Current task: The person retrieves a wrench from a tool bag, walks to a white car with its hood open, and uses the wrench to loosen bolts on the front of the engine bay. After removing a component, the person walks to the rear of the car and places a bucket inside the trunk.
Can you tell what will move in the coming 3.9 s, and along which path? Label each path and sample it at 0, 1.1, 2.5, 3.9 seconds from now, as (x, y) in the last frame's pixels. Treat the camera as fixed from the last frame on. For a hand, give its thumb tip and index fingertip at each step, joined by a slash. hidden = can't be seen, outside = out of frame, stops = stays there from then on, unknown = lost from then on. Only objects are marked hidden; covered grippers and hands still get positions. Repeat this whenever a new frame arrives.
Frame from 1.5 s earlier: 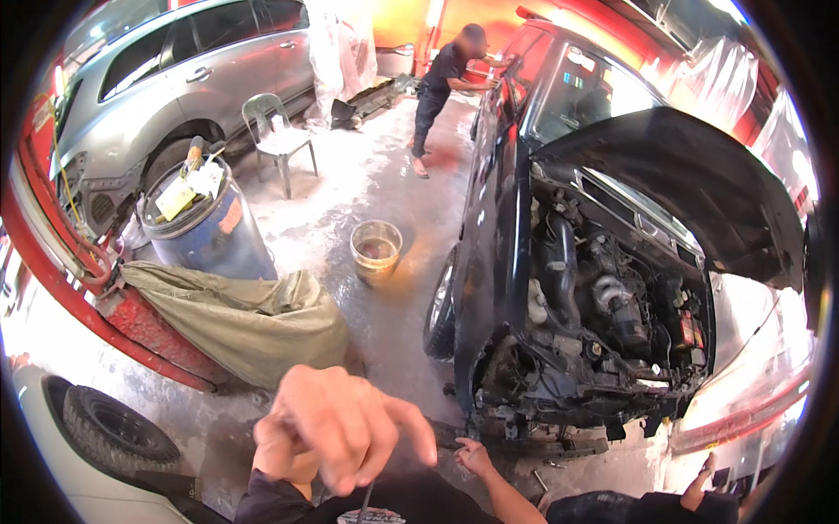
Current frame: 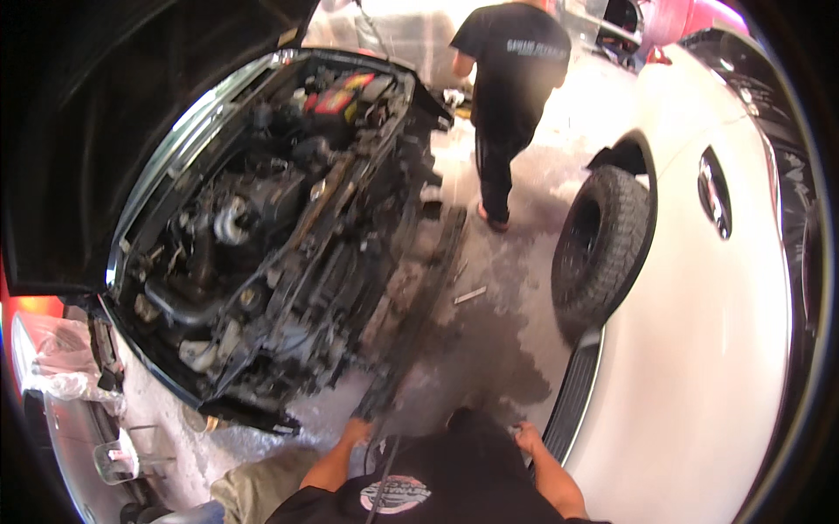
left hand: (376, 428)/(372, 432) (510, 190)/(508, 196) (475, 112)/(475, 116) (405, 90)/(405, 93)
right hand: (520, 432)/(515, 423) (592, 267)/(586, 266) (539, 105)/(534, 107) (435, 57)/(433, 61)

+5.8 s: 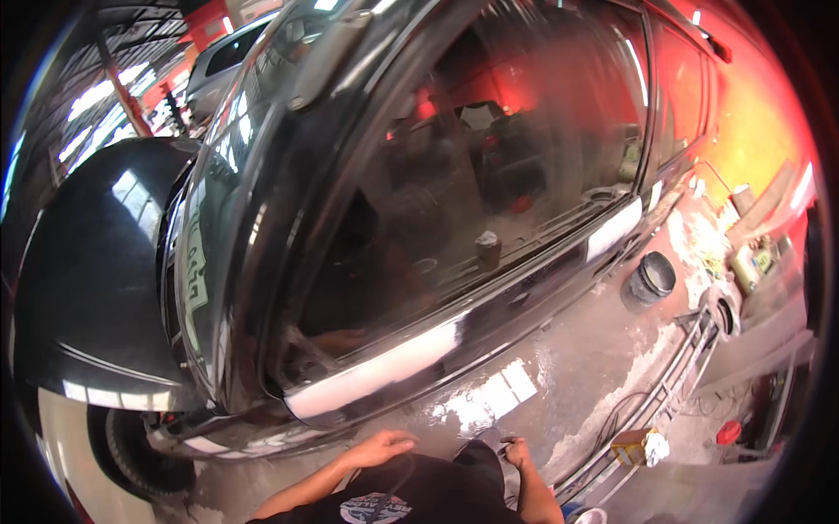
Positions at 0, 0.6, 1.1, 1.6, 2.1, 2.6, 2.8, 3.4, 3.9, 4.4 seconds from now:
left hand: (408, 444)/(413, 441) (415, 452)/(420, 452) (457, 434)/(457, 433) (505, 413)/(503, 415) (561, 399)/(558, 400) (584, 357)/(581, 359) (584, 352)/(581, 354) (592, 352)/(590, 353) (577, 360)/(575, 362) (587, 333)/(587, 336)
right hand: (506, 447)/(498, 441) (550, 446)/(538, 442) (590, 396)/(578, 390) (626, 389)/(616, 385) (659, 354)/(650, 351) (693, 221)/(686, 213) (698, 203)/(691, 195) (678, 210)/(663, 210) (664, 261)/(655, 259) (671, 373)/(669, 376)

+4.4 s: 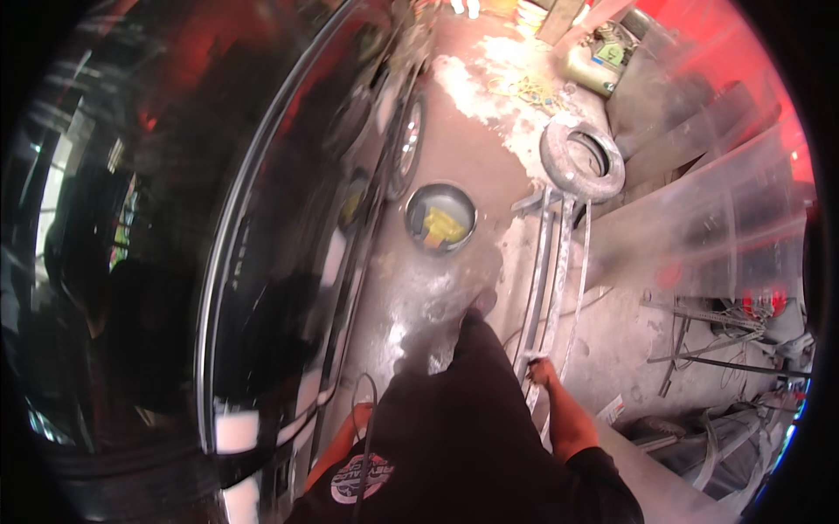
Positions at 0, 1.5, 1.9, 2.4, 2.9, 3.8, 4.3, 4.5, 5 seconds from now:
left hand: (374, 412)/(379, 410) (494, 107)/(495, 111) (498, 47)/(499, 51) (475, 11)/(477, 13) outside (402, 7)/(401, 8) outside outside outside
right hand: (522, 372)/(522, 373) (577, 122)/(572, 122) (580, 63)/(575, 64) (553, 63)/(550, 64) (504, 5)/(500, 8) outside outside (262, 1)/(261, 3) (237, 30)/(230, 37)

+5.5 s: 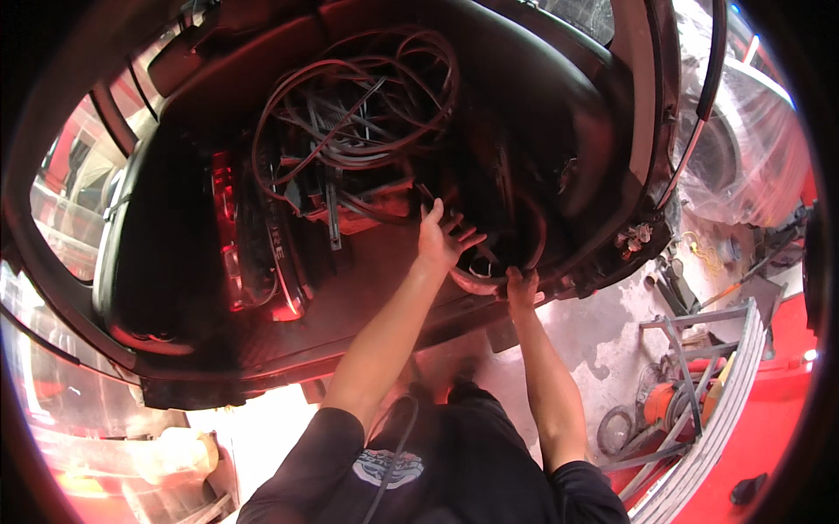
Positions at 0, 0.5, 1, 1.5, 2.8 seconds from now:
reddish plastic bucket of parts: (496, 245) (500, 325) (452, 360) (346, 345) (288, 457)
black plastic mud flap: (461, 196) (472, 212) hidden hidden hidden
left hand: (439, 202)/(436, 202) (454, 212)/(447, 211) (389, 334)/(395, 324) (345, 384)/(332, 364) (313, 485)/(297, 479)
right hand: (510, 268)/(517, 261) (527, 366)/(526, 360) (494, 397)/(495, 392) (380, 351)/(383, 321) (301, 447)/(278, 447)

